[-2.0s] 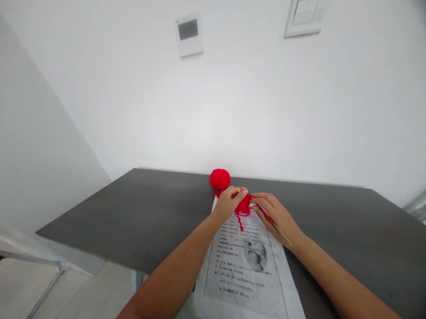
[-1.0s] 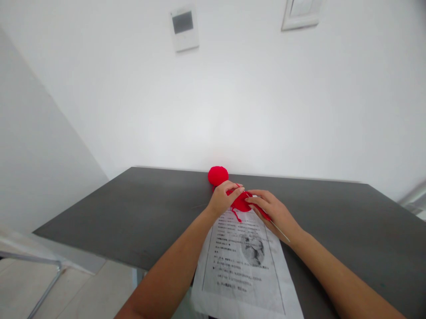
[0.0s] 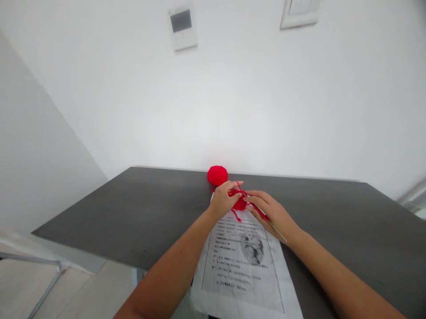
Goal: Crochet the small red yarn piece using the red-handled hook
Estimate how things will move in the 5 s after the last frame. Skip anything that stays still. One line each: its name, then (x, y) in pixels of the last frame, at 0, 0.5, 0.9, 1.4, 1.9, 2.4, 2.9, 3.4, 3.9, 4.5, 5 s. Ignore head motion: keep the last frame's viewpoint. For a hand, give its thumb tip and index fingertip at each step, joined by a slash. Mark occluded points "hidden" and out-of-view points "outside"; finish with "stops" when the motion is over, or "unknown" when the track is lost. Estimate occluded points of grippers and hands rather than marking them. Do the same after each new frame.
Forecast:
red-handled crochet hook: (262, 214) (268, 209) (269, 210) (274, 204) (273, 207) (278, 203) (274, 206) (269, 211) stops
small red crocheted piece: (240, 202) (238, 202) (237, 203) (237, 206) (241, 210) (241, 205) (240, 211) (242, 208) (244, 206) (240, 208) (238, 208)
left hand: (239, 193)/(243, 183) (238, 193)/(242, 185) (236, 195)/(242, 187) (239, 199)/(242, 194) (244, 204)/(248, 196) (245, 200)/(244, 198) (248, 205)/(251, 191) (250, 201)/(247, 185) (251, 197)/(245, 184) (247, 203)/(249, 192) (246, 204)/(250, 193)
right hand: (249, 207)/(241, 201) (254, 202)/(245, 198) (255, 204)/(244, 201) (255, 200)/(249, 200) (255, 202)/(248, 201) (258, 197)/(250, 197) (254, 200)/(249, 203) (253, 203)/(246, 201) stops

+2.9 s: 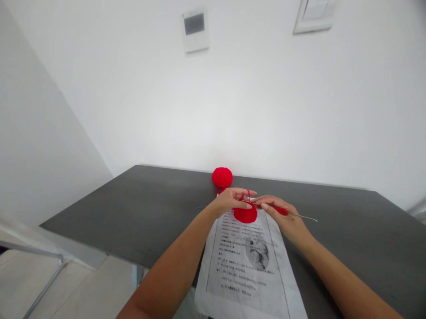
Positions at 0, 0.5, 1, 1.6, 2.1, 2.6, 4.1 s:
red-handled crochet hook: (282, 211) (276, 215) (271, 217) (273, 218) (274, 217) (277, 218) (287, 210)
small red crocheted piece: (246, 214) (248, 211) (250, 209) (246, 211) (244, 211) (240, 209) (237, 210)
left hand: (254, 209)/(257, 195) (256, 204)/(253, 188) (257, 200)/(251, 187) (253, 206)/(255, 195) (253, 208)/(256, 197) (248, 206)/(254, 194) (244, 207)/(249, 199)

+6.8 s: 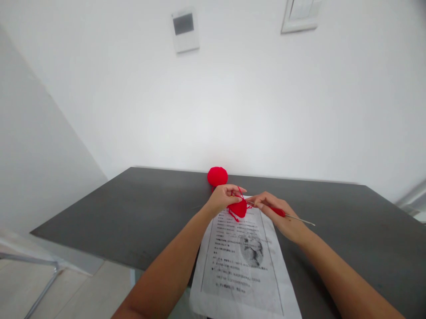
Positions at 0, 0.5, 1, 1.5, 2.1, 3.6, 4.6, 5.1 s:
red-handled crochet hook: (279, 212) (269, 215) (267, 216) (267, 216) (263, 217) (277, 205) (272, 215) (280, 208)
left hand: (244, 201)/(246, 193) (241, 200)/(248, 193) (246, 196)/(245, 186) (247, 196)/(244, 186) (247, 193)/(244, 184) (243, 200)/(245, 190) (244, 202)/(248, 193) (248, 203)/(250, 187)
right hand: (257, 203)/(258, 210) (254, 206)/(250, 209) (254, 206)/(247, 205) (255, 207)/(246, 206) (252, 207)/(245, 205) (256, 201)/(253, 203) (254, 208)/(246, 204) (258, 200)/(253, 202)

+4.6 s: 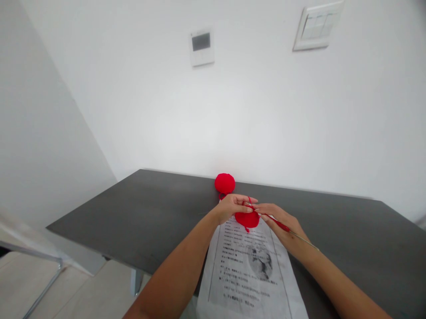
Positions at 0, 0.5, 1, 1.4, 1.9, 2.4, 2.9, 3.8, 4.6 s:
red-handled crochet hook: (283, 226) (291, 219) (285, 226) (276, 228) (280, 229) (279, 230) (289, 228) (284, 229) (292, 218)
small red crocheted piece: (247, 218) (250, 218) (250, 219) (254, 216) (248, 221) (243, 217) (235, 214) (246, 219) (248, 216)
left hand: (254, 211)/(257, 202) (258, 212)/(259, 195) (259, 216)/(260, 196) (263, 208)/(255, 189) (256, 217)/(261, 202) (253, 216)/(260, 199) (244, 211)/(254, 198) (256, 216)/(259, 201) (254, 208)/(255, 199)
right hand: (264, 217)/(255, 213) (269, 210)/(263, 212) (265, 217)/(257, 214) (261, 214)/(255, 209) (261, 218)/(254, 213) (262, 220)/(251, 213) (266, 218)/(258, 215) (264, 219)/(255, 214) (270, 208)/(264, 209)

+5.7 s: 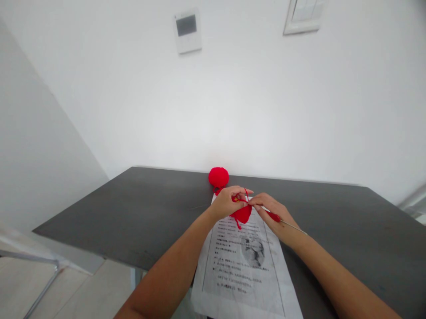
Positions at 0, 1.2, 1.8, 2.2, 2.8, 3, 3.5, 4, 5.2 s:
red-handled crochet hook: (274, 216) (268, 219) (269, 217) (269, 214) (271, 213) (277, 207) (274, 212) (278, 211) (291, 200)
small red crocheted piece: (242, 213) (245, 205) (242, 207) (239, 204) (235, 205) (237, 209) (243, 214) (238, 210) (257, 209)
left hand: (248, 204)/(252, 195) (249, 196)/(247, 186) (246, 198)/(246, 185) (239, 196)/(242, 184) (236, 198)/(240, 190) (239, 201)/(243, 193) (244, 210)/(250, 200) (245, 205)/(249, 194) (237, 183)/(241, 180)
right hand: (257, 206)/(249, 206) (254, 207)/(244, 198) (254, 207)/(248, 199) (255, 206)/(249, 201) (255, 205)/(250, 207) (257, 200)/(253, 206) (256, 205)/(250, 205) (257, 202)/(249, 202) (279, 190)/(268, 197)

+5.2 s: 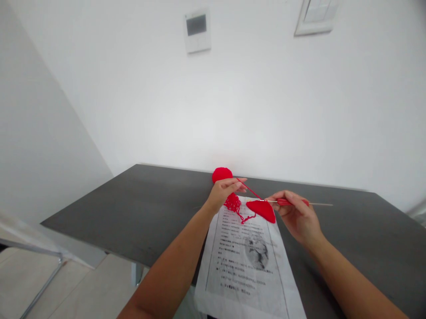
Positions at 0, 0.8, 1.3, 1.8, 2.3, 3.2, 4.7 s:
red-handled crochet hook: (298, 202) (315, 191) (313, 191) (271, 207) (283, 197) (287, 198) (277, 210)
small red crocheted piece: (262, 210) (301, 173) (296, 176) (257, 221) (272, 203) (277, 203) (260, 234)
loose tangle of red yarn: (232, 203) (226, 200) (232, 208) (242, 205) (226, 196) (214, 195) (214, 195)
left hand: (242, 184)/(246, 181) (219, 187)/(223, 171) (239, 196)/(239, 190) (241, 199)/(248, 196) (225, 181)/(227, 180) (230, 199)/(239, 190) (254, 189)/(263, 204)
right hand: (285, 192)/(274, 199) (316, 190)/(316, 184) (314, 187)/(312, 183) (264, 199)/(255, 196) (279, 193)/(280, 193) (281, 192)/(283, 192) (268, 198)/(256, 200)

